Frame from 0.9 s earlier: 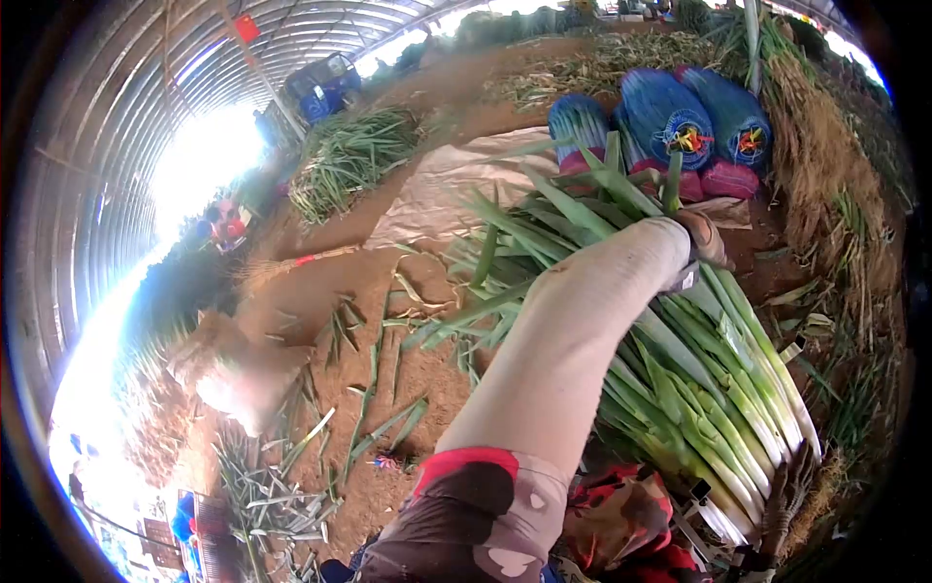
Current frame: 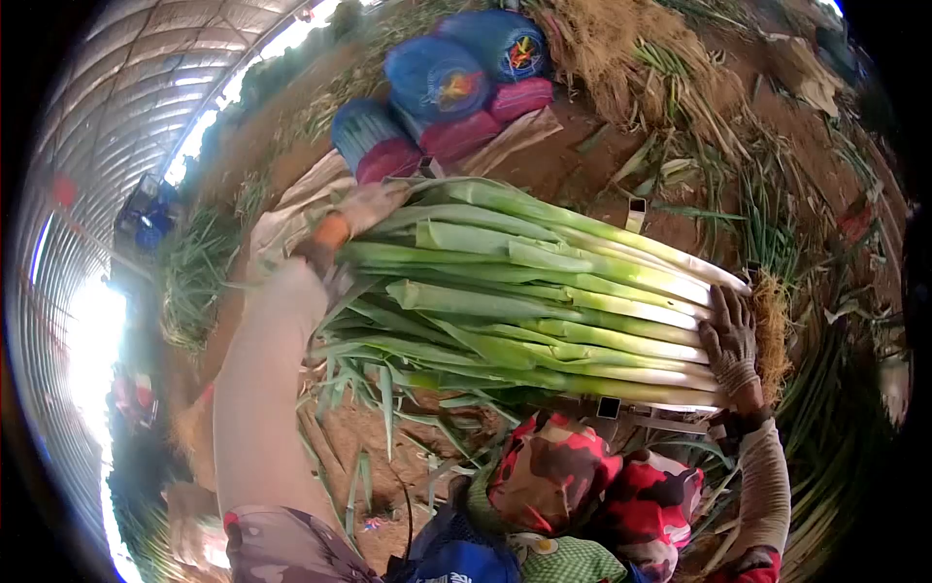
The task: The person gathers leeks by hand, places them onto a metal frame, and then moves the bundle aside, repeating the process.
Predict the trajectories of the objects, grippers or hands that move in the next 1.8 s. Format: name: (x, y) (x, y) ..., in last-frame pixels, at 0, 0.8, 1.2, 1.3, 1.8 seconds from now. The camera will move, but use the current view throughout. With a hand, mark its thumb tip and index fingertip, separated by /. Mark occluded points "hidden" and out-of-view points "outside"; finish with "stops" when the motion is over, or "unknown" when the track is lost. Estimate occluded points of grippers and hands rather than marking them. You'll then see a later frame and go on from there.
single leek with white stalk and green leaves: hidden (808, 484) (795, 460) (781, 467) (834, 409)
left hand: (409, 202)/(412, 188) (536, 258)/(552, 222) (550, 266)/(556, 223) (531, 261)/(543, 221) (581, 289)/(592, 239)
right hand: (703, 324)/(716, 285) (725, 344)/(741, 304) (749, 501)/(759, 497) (730, 523)/(737, 525) (786, 485)/(788, 472)

